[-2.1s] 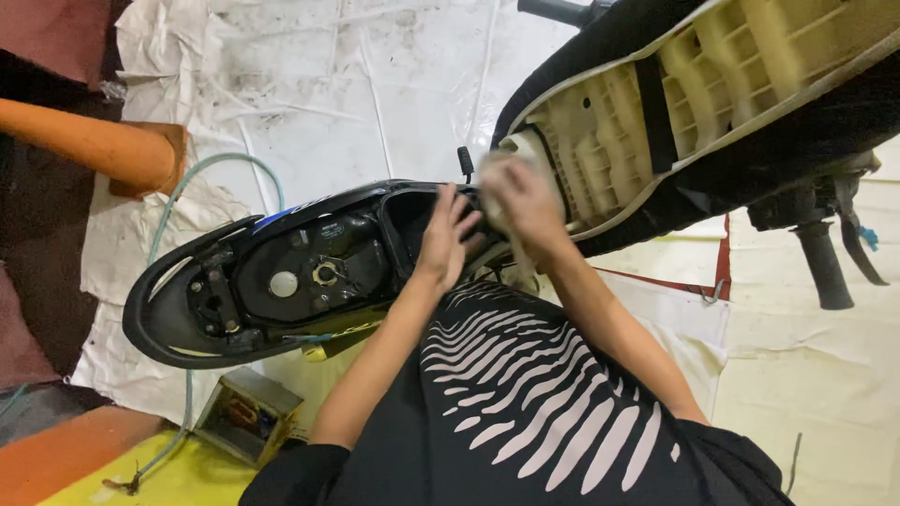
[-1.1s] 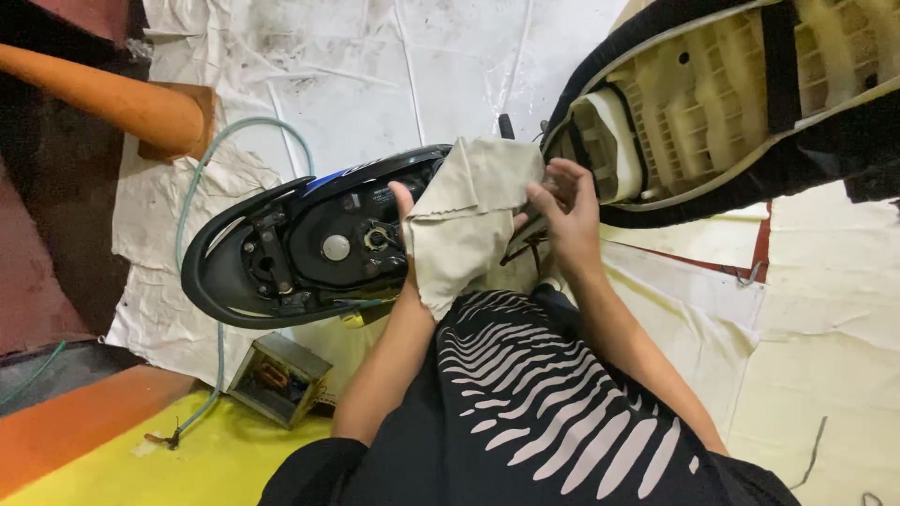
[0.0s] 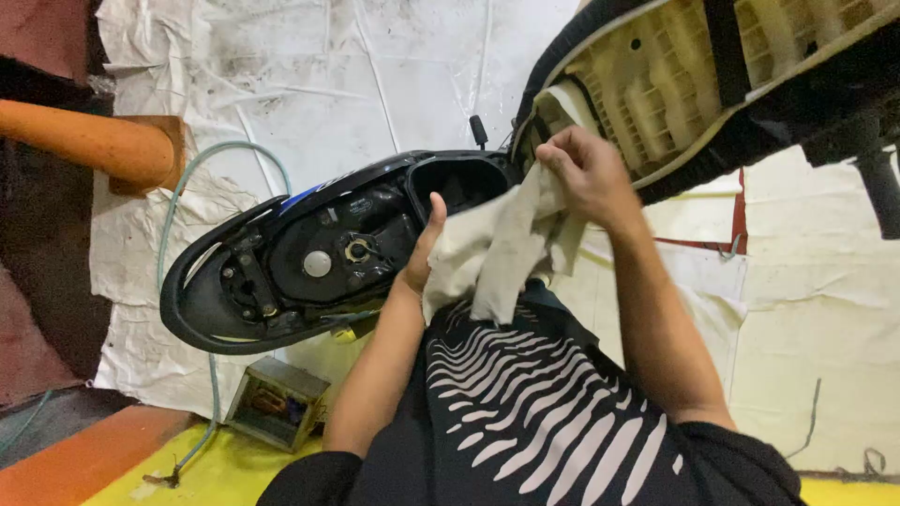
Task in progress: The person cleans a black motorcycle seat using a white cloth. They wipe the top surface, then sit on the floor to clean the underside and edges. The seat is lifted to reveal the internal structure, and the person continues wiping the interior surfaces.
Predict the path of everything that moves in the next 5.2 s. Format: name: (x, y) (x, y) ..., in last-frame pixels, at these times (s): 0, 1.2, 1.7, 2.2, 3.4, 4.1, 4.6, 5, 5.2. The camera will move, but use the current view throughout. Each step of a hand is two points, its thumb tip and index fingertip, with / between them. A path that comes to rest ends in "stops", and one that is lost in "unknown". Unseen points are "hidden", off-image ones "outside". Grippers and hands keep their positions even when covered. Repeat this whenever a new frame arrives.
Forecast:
white cloth: (503, 242) (483, 212) (508, 229) (528, 202) (506, 204) (496, 248) (505, 258) (516, 260) (527, 173)
left hand: (422, 192)/(502, 214) (389, 214)/(394, 195) (460, 215)/(474, 223) (440, 203)/(434, 194) (461, 200)/(448, 202) (470, 209)/(473, 193) (506, 273)/(490, 215) (520, 254)/(520, 253) (509, 160)/(518, 161)
right hand: (549, 145)/(552, 150) (568, 187)/(575, 154) (519, 207)/(522, 155) (591, 201)/(611, 149) (546, 206)/(555, 211) (519, 260)/(516, 240) (513, 244)/(517, 201) (627, 212)/(650, 189) (837, 235)/(872, 230)

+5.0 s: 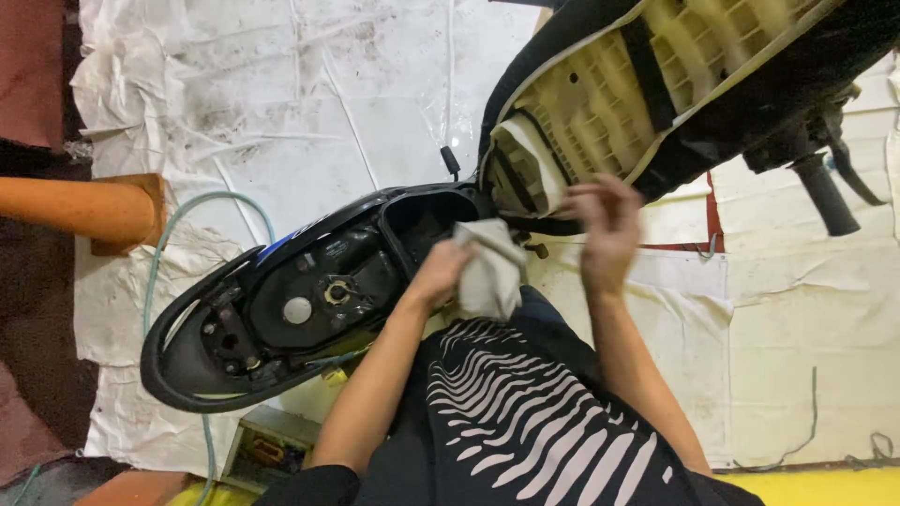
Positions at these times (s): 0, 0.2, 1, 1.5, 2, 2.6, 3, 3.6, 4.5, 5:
white cloth: (488, 267) (486, 185) (454, 123) (557, 173) (509, 156) (508, 135) (524, 159) (572, 53) (562, 105) (585, 151)
black motorcycle seat: (689, 70) (689, 70) (690, 28) (705, 2) (703, 3) (715, 11) (719, 9) (709, 18) (739, 14) (742, 10)
left hand: (491, 260)/(491, 261) (465, 176)/(476, 176) (451, 130)/(448, 120) (544, 198)/(559, 169) (510, 158)/(506, 161) (522, 111)/(507, 126) (537, 150)/(517, 151) (600, 63)/(581, 84) (549, 132)/(555, 125) (580, 169)/(576, 168)
right hand: (569, 199)/(583, 175) (748, 181)/(775, 171) (640, 170)/(673, 136) (648, 159)/(694, 118) (651, 158)/(712, 109) (648, 157)/(724, 107) (654, 155)/(716, 111) (663, 149)/(704, 117) (676, 138)/(708, 113) (680, 128)/(711, 106)

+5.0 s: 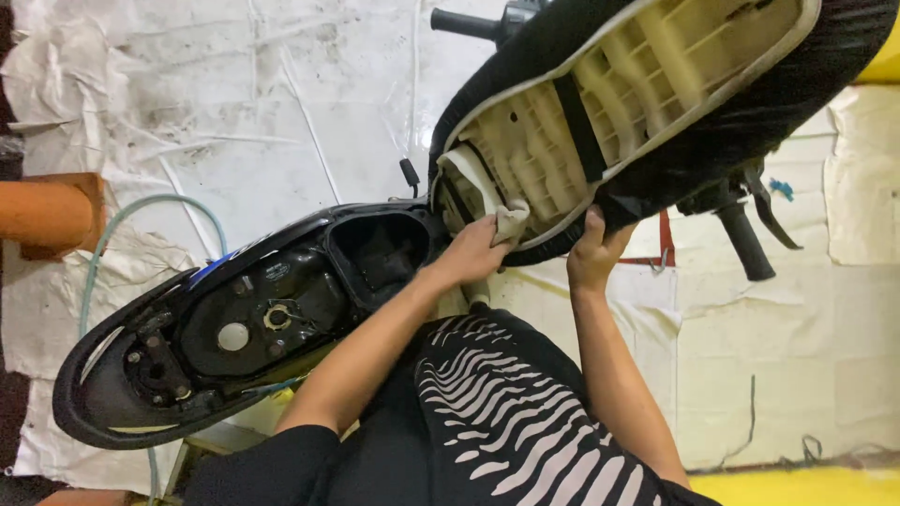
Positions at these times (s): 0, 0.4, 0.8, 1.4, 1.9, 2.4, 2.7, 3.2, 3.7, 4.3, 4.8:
white cloth: (510, 221) (438, 135) (486, 186) (459, 146) (510, 251) (471, 150) (479, 199) (466, 155) (498, 193) (458, 124) (480, 173)
black motorcycle seat: (650, 101) (637, 111) (628, 114) (635, 115) (644, 114) (635, 111) (640, 112) (640, 107) (636, 100) (639, 102) (638, 110)
left hand: (505, 240)/(502, 236) (459, 157)/(452, 168) (497, 218)/(488, 213) (476, 172)/(463, 175) (506, 264)/(494, 258) (475, 177)/(464, 171) (492, 225)/(480, 210) (480, 184)/(471, 189) (512, 221)/(506, 226) (477, 152)/(473, 163) (494, 190)/(488, 185)
right hand: (595, 209)/(622, 191) (591, 213)/(615, 194) (577, 214)/(607, 190) (564, 232)/(605, 198) (575, 229)/(615, 203) (571, 230)/(611, 202) (579, 227)/(618, 201) (583, 223)/(621, 196) (578, 223)/(616, 192) (579, 225)/(617, 195) (580, 230)/(618, 199)

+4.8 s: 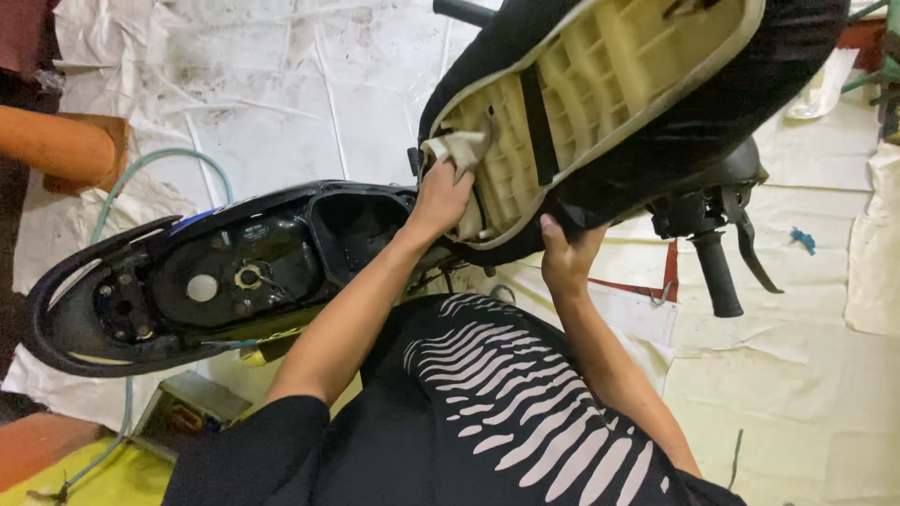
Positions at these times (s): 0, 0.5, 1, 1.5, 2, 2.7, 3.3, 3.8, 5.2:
white cloth: (461, 149) (480, 156) (463, 116) (500, 220) (472, 97) (512, 166) (514, 222) (495, 89) (502, 168)
black motorcycle seat: (619, 98) (628, 92) (624, 93) (633, 94) (624, 97) (619, 96) (617, 98) (613, 90) (689, 63)
left hand: (472, 166)/(470, 164) (472, 167)/(465, 172) (475, 153)/(470, 161) (489, 244)/(482, 258) (479, 136)/(474, 130) (499, 191)/(513, 170) (486, 241)/(509, 216) (502, 129)/(507, 132) (494, 154)/(496, 159)
right hand: (549, 216)/(590, 189) (547, 215)/(590, 189) (546, 216)/(592, 188) (555, 217)/(596, 193) (550, 217)/(593, 193) (550, 219)/(595, 195) (550, 220)/(590, 198) (548, 218)/(600, 189) (569, 212)/(618, 178)

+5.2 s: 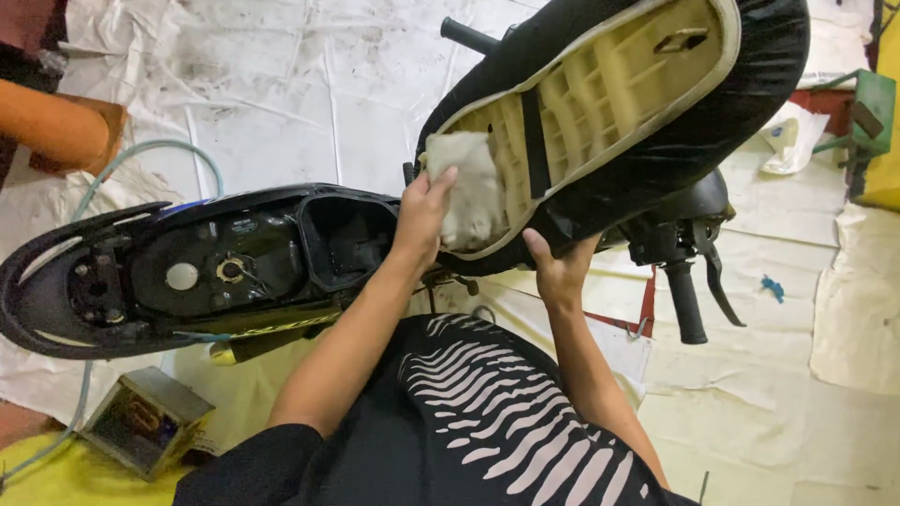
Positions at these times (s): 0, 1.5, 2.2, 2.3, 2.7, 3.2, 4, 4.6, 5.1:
white cloth: (467, 190) (389, 210) (443, 173) (441, 178) (422, 223) (414, 182) (383, 179) (385, 266) (368, 260)
black motorcycle seat: (607, 115) (468, 133) stops
left hand: (458, 176)/(462, 181) (371, 196)/(376, 186) (331, 217)/(378, 226) (333, 221)/(373, 227) (336, 229)/(368, 235) (385, 205)/(406, 215) (340, 171)/(393, 175) (372, 239)/(402, 247) (354, 240)/(358, 231)
right hand: (528, 237)/(576, 207) (483, 244)/(555, 235) (422, 210)/(414, 171) (425, 209)/(421, 178) (424, 252)/(414, 226) (418, 208)/(413, 193) (379, 194)/(375, 181) (390, 276)/(386, 257) (384, 267)/(391, 245)

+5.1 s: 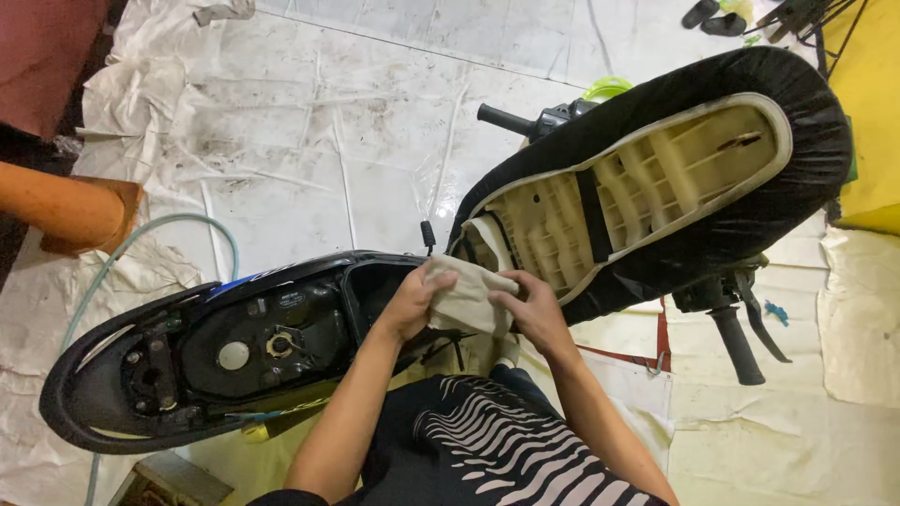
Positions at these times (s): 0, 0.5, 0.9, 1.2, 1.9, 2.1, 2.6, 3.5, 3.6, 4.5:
white cloth: (468, 295) (480, 303) (482, 306) (461, 283) (472, 237) (469, 241) (468, 276) (426, 228) (448, 211) (522, 153)
black motorcycle seat: (654, 187) (654, 187) (654, 187) (654, 187) (654, 187) (654, 187) (654, 187) (654, 187) (654, 187) (710, 138)
left hand: (454, 276)/(453, 266) (441, 273)/(468, 280) (463, 286)/(479, 286) (489, 273)/(477, 285) (481, 221)/(468, 223) (476, 224)/(470, 223) (480, 271)/(471, 277) (425, 208)/(412, 206) (455, 201)/(435, 192) (538, 167)/(527, 148)
right hand: (490, 302)/(490, 280) (507, 285)/(508, 273) (504, 289)/(510, 282) (473, 305)/(470, 297) (494, 298)/(487, 275) (490, 300)/(481, 277) (468, 341)/(461, 314) (495, 329)/(487, 306) (523, 321)/(513, 302) (640, 233)/(706, 196)

